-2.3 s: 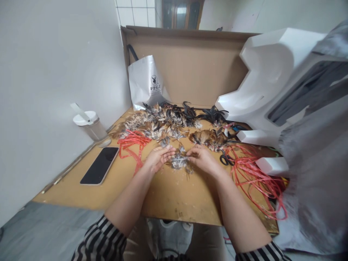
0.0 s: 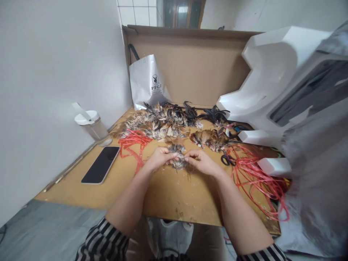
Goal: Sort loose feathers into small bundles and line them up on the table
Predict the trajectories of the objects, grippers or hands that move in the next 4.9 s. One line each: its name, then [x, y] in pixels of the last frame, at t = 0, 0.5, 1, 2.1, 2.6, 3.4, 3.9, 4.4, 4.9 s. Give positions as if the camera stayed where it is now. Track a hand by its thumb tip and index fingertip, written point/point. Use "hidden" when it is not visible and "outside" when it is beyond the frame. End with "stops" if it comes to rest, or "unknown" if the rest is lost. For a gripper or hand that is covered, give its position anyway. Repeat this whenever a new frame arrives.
brown and grey feather bundle: [175, 150] [177, 153] [174, 149] [168, 144] [177, 151] [175, 149] [176, 150] [176, 151] [162, 140]
left hand: [178, 154]/[178, 159] [179, 159]/[178, 165] [177, 156]/[175, 161] [173, 148]/[174, 151] [181, 157]/[183, 158] [180, 154]/[180, 159] [181, 156]/[183, 157] [183, 159]/[182, 163] [170, 145]/[171, 148]
right hand: [186, 159]/[185, 163] [186, 159]/[184, 161] [189, 152]/[188, 154] [192, 160]/[194, 163] [186, 151]/[186, 151] [183, 152]/[183, 153] [183, 154]/[184, 153] [181, 154]/[183, 156] [181, 155]/[180, 155]

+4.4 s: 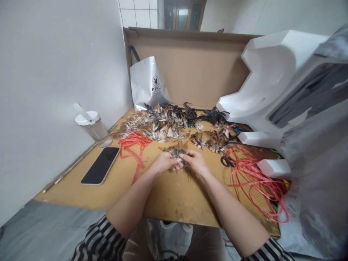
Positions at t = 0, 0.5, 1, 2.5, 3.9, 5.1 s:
brown and grey feather bundle: [176, 152] [162, 141] [164, 142] [166, 143] [174, 149] [170, 146]
left hand: [183, 160]/[182, 164] [170, 145]/[171, 149] [170, 146]/[172, 149] [173, 149]/[174, 148] [180, 155]/[181, 158] [178, 153]/[178, 156]
right hand: [181, 155]/[183, 157] [181, 156]/[180, 156] [176, 163]/[178, 164] [187, 151]/[186, 150] [181, 153]/[181, 154] [185, 163]/[184, 162]

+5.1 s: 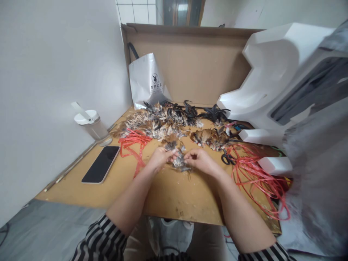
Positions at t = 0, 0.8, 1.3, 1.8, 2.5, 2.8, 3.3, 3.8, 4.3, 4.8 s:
brown and grey feather bundle: [170, 144] [163, 142] [173, 148] [175, 146] [175, 148] [176, 148] [168, 142] [152, 134] [150, 134] [164, 142]
left hand: [178, 151]/[178, 154] [172, 146]/[173, 147] [179, 154]/[182, 153] [181, 154]/[182, 155] [180, 154]/[182, 155] [180, 156]/[182, 158] [174, 149]/[174, 152] [159, 138]/[161, 138] [157, 137]/[158, 137] [170, 147]/[173, 147]
right hand: [185, 162]/[184, 160] [189, 154]/[189, 155] [184, 153]/[184, 153] [184, 150]/[183, 153] [184, 151]/[186, 154] [182, 153]/[184, 154] [182, 151]/[182, 150] [172, 146]/[174, 147] [169, 146]/[170, 146] [175, 143]/[176, 143]

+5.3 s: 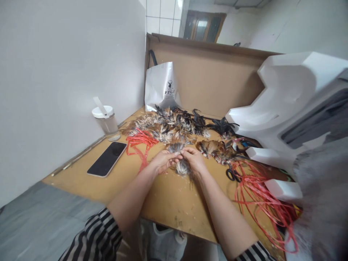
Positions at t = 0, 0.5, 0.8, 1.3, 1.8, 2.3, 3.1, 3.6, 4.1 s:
brown and grey feather bundle: [175, 147] [177, 149] [175, 146] [160, 137] [160, 138] [171, 146] [174, 148] [176, 150] [179, 153]
left hand: [179, 154]/[181, 155] [181, 155]/[181, 159] [178, 152]/[178, 156] [166, 141]/[167, 144] [166, 141]/[167, 143] [177, 152]/[179, 152] [179, 155]/[180, 154] [180, 157]/[181, 159] [182, 160]/[181, 163]
right hand: [182, 151]/[182, 151] [182, 152]/[182, 153] [182, 150]/[181, 150] [174, 153]/[172, 153] [169, 154]/[169, 156] [188, 152]/[189, 152] [183, 155]/[184, 156] [185, 156]/[187, 159] [183, 156]/[186, 160]

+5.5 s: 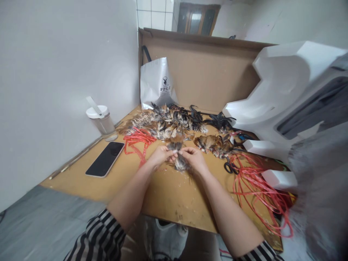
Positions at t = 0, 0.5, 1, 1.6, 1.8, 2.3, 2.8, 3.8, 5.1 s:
brown and grey feather bundle: [175, 146] [168, 139] [165, 137] [165, 137] [165, 137] [165, 137] [165, 136] [162, 135] [173, 144]
left hand: [177, 151]/[176, 155] [172, 146]/[172, 149] [170, 143]/[171, 143] [170, 143]/[171, 144] [170, 144]/[172, 144] [170, 144]/[171, 143] [170, 143]/[171, 143] [169, 143]/[171, 142] [177, 151]/[179, 150]
right hand: [180, 153]/[181, 155] [179, 169]/[180, 172] [180, 165]/[181, 167] [181, 163]/[182, 165] [177, 168]/[179, 170] [179, 163]/[180, 166] [180, 164]/[179, 167] [188, 153]/[188, 155] [185, 150]/[187, 152]

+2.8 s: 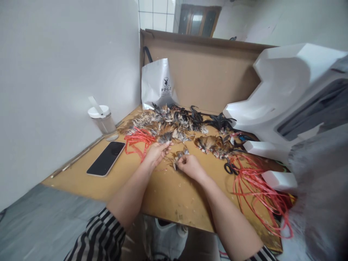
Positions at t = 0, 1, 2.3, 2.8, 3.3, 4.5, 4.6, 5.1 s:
brown and grey feather bundle: [165, 136] [163, 135] [173, 144] [176, 147] [176, 147] [170, 142] stops
left hand: [171, 143]/[172, 143] [169, 143]/[171, 142] [178, 151]/[179, 150] [181, 155]/[182, 154] [181, 154]/[180, 157] [176, 148]/[176, 151] stops
right hand: [180, 164]/[179, 167] [188, 153]/[189, 155] [185, 150]/[187, 152] [185, 148]/[185, 151] [182, 150]/[183, 152] [184, 163]/[183, 165] [184, 163]/[183, 165] [191, 150]/[191, 152]

